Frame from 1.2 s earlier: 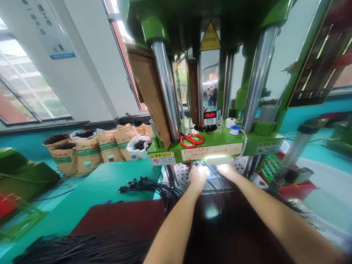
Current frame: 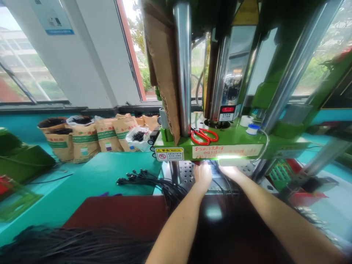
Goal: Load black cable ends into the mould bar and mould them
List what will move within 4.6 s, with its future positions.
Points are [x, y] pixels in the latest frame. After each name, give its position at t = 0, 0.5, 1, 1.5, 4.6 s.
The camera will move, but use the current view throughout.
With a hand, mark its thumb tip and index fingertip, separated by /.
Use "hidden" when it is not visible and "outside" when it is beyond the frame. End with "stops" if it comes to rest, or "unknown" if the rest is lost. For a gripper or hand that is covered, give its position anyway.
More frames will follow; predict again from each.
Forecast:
bunch of black cables: [222, 184] [222, 185] [220, 187] [219, 183] [232, 198]
left hand: [207, 167]/[207, 165] [215, 165]/[212, 164] [213, 164]/[213, 165] [213, 161]/[213, 164] unknown
right hand: [213, 160]/[215, 160] [220, 162]/[216, 164] [216, 164]/[213, 165] [216, 163]/[214, 164] unknown

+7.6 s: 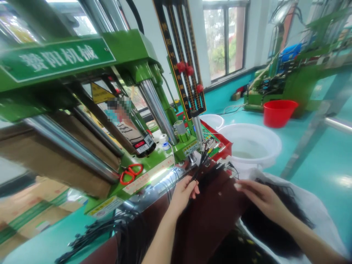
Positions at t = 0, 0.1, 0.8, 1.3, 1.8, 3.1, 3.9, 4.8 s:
metal mould bar: [168, 188] [168, 188] [168, 188] [168, 188] [174, 182] [205, 176] [206, 180] [204, 183]
bunch of black cables: [195, 178] [195, 178] [218, 220] [219, 217] [198, 204] [209, 208] [208, 210] [206, 213]
left hand: [195, 180]/[198, 184] [197, 181]/[199, 185] [227, 248]/[228, 234] [214, 197]/[223, 206] [198, 185]/[202, 191] [217, 193]/[213, 199] [213, 191]/[210, 198] [208, 191]/[204, 198]
right hand: [243, 189]/[236, 183] [231, 188]/[224, 181] [205, 213]/[198, 221] [200, 191]/[190, 190] [191, 170]/[187, 168] [216, 185]/[211, 184] [216, 187]/[212, 183] [214, 189]/[211, 186]

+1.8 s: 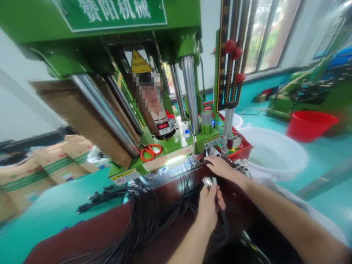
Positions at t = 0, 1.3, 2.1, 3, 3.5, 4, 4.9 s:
metal mould bar: [188, 171] [225, 174] [225, 178] [222, 181] [221, 184] stops
bunch of black cables: [215, 199] [225, 207] [223, 208] [220, 211] [219, 212] [217, 210] [219, 213]
left hand: [217, 181]/[219, 188] [237, 195]/[230, 199] [233, 191]/[227, 197] [225, 190]/[219, 195] [220, 187]/[218, 196] [218, 187]/[214, 194] unknown
right hand: [208, 164]/[203, 161] [237, 187]/[228, 183] [236, 188]/[228, 182] [234, 190]/[227, 185] [232, 195]/[224, 187] stops

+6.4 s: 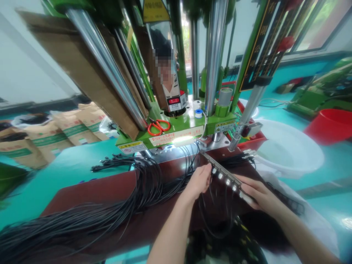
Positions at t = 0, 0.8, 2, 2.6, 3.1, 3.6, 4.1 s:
metal mould bar: [225, 172] [249, 178] hidden [199, 156] stops
bunch of black cables: [219, 197] [232, 200] hidden [204, 175] [207, 172] stops
left hand: [211, 163]/[208, 176] [226, 194]/[218, 184] [202, 186]/[206, 176] [180, 174]/[182, 169] [182, 176]/[184, 173] [181, 177]/[182, 173] [183, 168]/[182, 162]
right hand: [240, 184]/[230, 176] [268, 200]/[253, 183] unknown

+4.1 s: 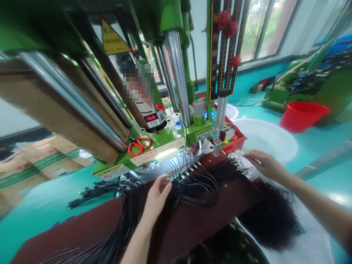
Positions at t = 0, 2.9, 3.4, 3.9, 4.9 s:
bunch of black cables: [179, 165] [178, 161] [178, 159] [179, 158] [45, 226]
left hand: [170, 183]/[169, 176] [175, 150]/[179, 148] [174, 150]/[178, 146] [171, 147]/[178, 145] [49, 202]/[41, 218]
right hand: [247, 159]/[242, 158] [189, 152]/[186, 152] unknown

